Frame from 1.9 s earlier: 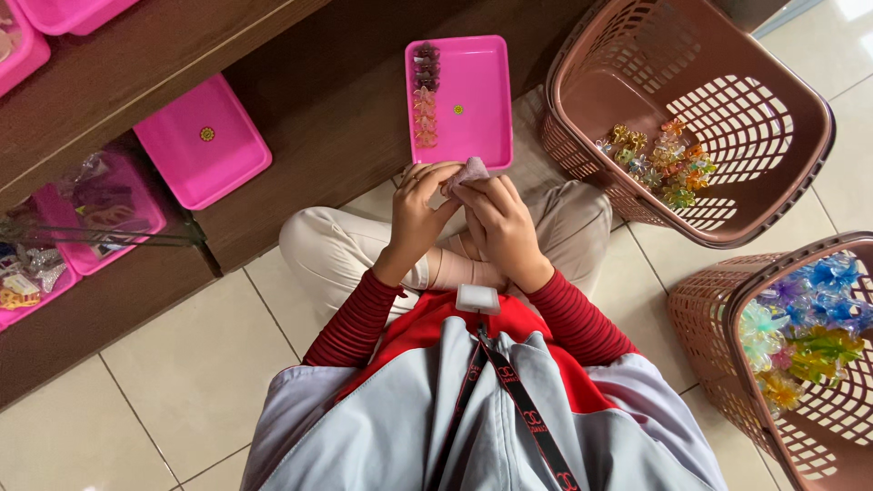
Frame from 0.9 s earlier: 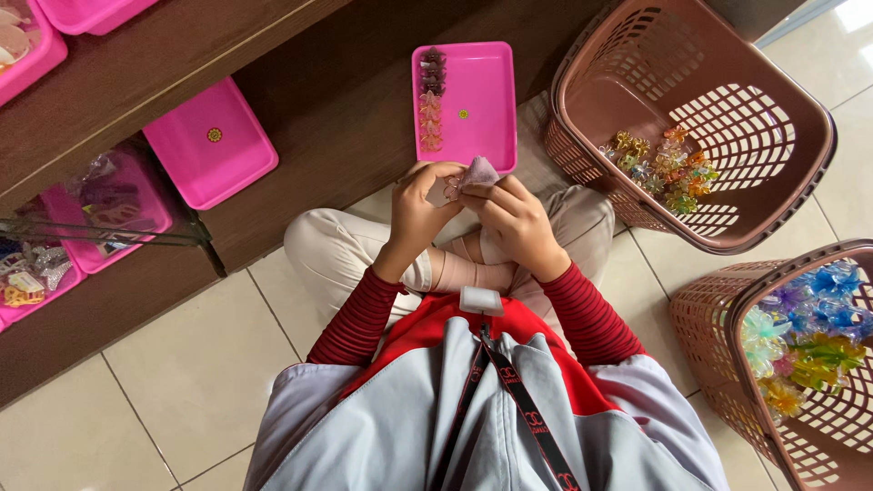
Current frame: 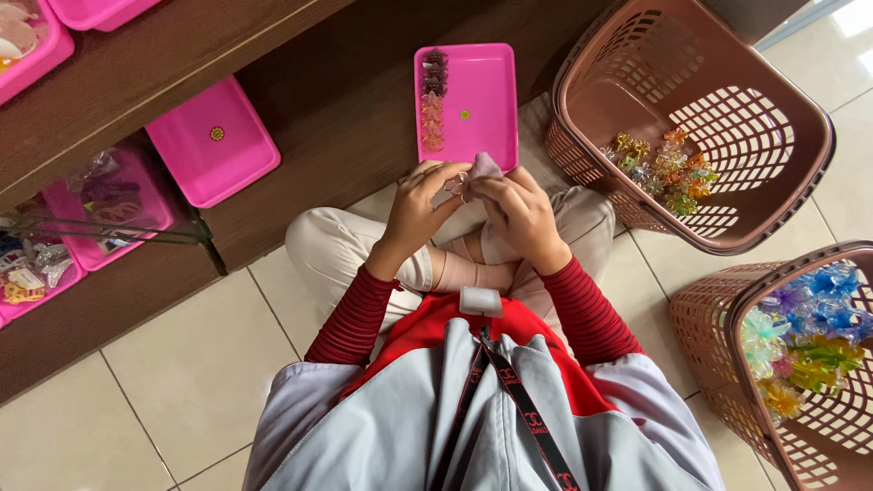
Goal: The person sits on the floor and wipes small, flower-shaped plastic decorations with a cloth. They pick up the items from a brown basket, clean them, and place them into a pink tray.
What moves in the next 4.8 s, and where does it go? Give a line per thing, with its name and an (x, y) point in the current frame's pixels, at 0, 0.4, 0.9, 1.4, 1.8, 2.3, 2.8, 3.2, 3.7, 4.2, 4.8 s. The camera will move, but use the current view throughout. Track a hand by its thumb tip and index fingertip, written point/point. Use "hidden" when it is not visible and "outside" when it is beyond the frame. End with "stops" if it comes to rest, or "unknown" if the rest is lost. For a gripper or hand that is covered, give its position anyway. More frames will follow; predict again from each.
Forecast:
small lilac cloth: (486, 173) (491, 170) (485, 184) (498, 174) (493, 226) (493, 219) (498, 186) (476, 198) (488, 174) (488, 173) (490, 148)
translucent pink flower clip: (461, 187) (466, 192) (461, 178) (462, 185) (468, 187) (468, 173) (456, 176) (453, 168) (448, 171) (455, 173) (461, 181)
left hand: (467, 195)/(470, 167) (473, 203)/(468, 177) (472, 193)/(465, 168) (472, 196)/(460, 170) (474, 196)/(476, 175) (474, 205)/(461, 157) (467, 191)/(462, 157) (462, 182)/(456, 151) (457, 181)/(454, 154) (457, 185)/(458, 155) (466, 192)/(464, 162)
right hand: (482, 188)/(472, 186) (476, 178)/(478, 172) (464, 194)/(465, 197) (488, 179)/(492, 180) (470, 188)/(469, 179) (475, 183)/(480, 173) (489, 182)/(497, 179) (467, 212)/(459, 208) (472, 185)/(474, 183) (472, 182)/(475, 183) (479, 156)/(479, 162)

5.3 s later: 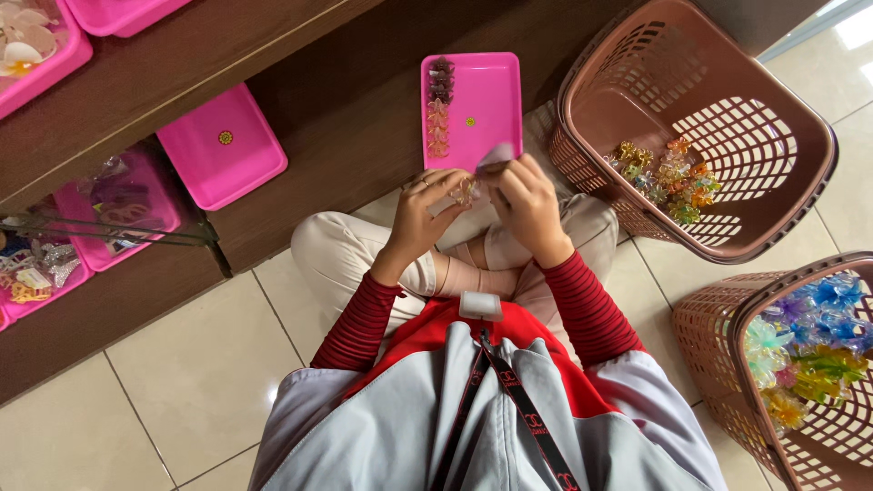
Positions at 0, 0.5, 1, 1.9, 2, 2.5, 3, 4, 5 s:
small lilac cloth: (495, 162) (508, 159) (499, 172) (500, 202) (503, 197) (478, 194) (468, 194) (463, 190) (633, 192)
translucent pink flower clip: (467, 190) (463, 188) (457, 174) (464, 178) (466, 175) (450, 170) (442, 161) (439, 154) (443, 148)
left hand: (470, 201)/(471, 173) (469, 203)/(469, 171) (456, 187)/(466, 178) (470, 185)/(468, 166) (470, 192)/(466, 169) (439, 176)/(439, 174) (432, 172)/(432, 169) (430, 164)/(426, 158) (536, 125)/(537, 123)
right hand: (490, 175)/(487, 181) (500, 172)/(496, 177) (489, 182)/(488, 185) (473, 183)/(476, 178) (478, 176)/(480, 169) (462, 170)/(462, 165) (456, 171)/(452, 164) (450, 164)/(450, 157) (640, 161)/(646, 159)

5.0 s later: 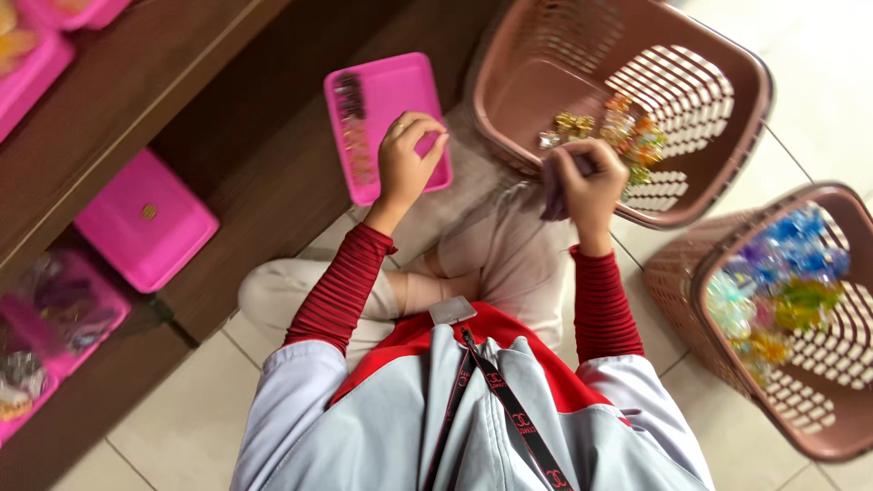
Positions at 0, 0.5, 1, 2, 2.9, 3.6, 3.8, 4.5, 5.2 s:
small lilac cloth: (557, 185) (683, 175) (690, 171) (656, 167) (469, 226) (409, 228) (415, 227) (407, 214) (399, 215)
translucent pink flower clip: hidden hidden hidden (617, 144) (425, 218) (395, 226) (395, 230) (371, 221) (384, 227)
left hand: (444, 136)/(442, 135) (603, 128)/(605, 121) (599, 128)/(603, 125) (608, 138)/(611, 134) (434, 232)/(427, 200) (404, 237)/(398, 212) (403, 239)/(393, 213) (383, 232)/(368, 206) (393, 238)/(385, 212)
right hand: (556, 151)/(562, 149) (688, 149)/(694, 149) (689, 150)/(695, 152) (629, 160)/(663, 129) (447, 226)/(443, 195) (411, 248)/(402, 245) (409, 240)/(403, 235) (404, 230)/(400, 228) (393, 242)/(385, 243)

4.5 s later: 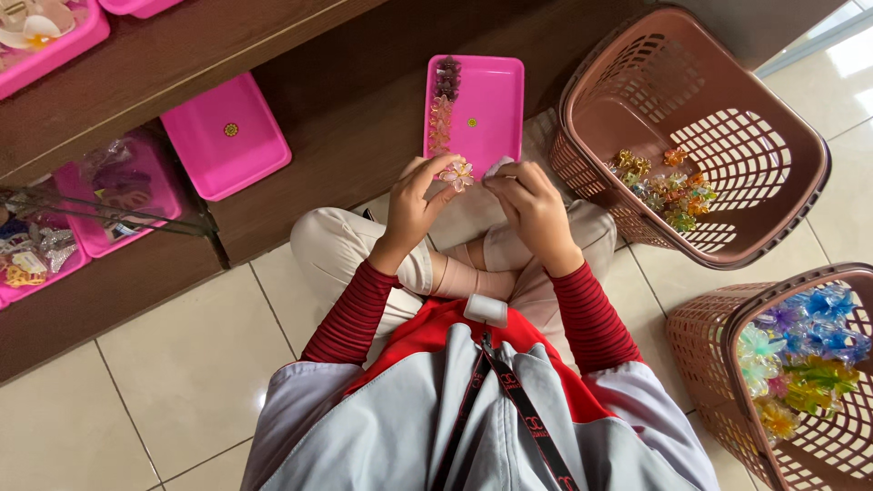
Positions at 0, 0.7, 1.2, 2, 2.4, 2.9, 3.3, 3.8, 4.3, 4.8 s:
small lilac cloth: (499, 170) (496, 165) (486, 164) (476, 180) (496, 177) (485, 182) (495, 173) (494, 197) (495, 212) (499, 186)
translucent pink flower clip: (457, 173) (464, 184) (463, 184) (450, 197) (464, 185) (461, 183) (460, 184) (463, 167) (466, 174) (466, 178)
left hand: (464, 187)/(460, 158) (468, 198)/(472, 169) (473, 200)/(460, 178) (473, 199)/(462, 175) (469, 200)/(452, 173) (470, 198)/(470, 168) (466, 198)/(464, 166) (456, 168)/(455, 148) (474, 199)/(469, 160) (473, 198)/(472, 160)
right hand: (492, 183)/(487, 183) (484, 189)/(473, 190) (472, 181)/(474, 184) (453, 198)/(453, 203) (490, 184)/(495, 186) (472, 197)/(476, 201) (482, 184)/(482, 189) (473, 184)/(476, 171) (475, 178)/(474, 180) (485, 179)/(490, 166)

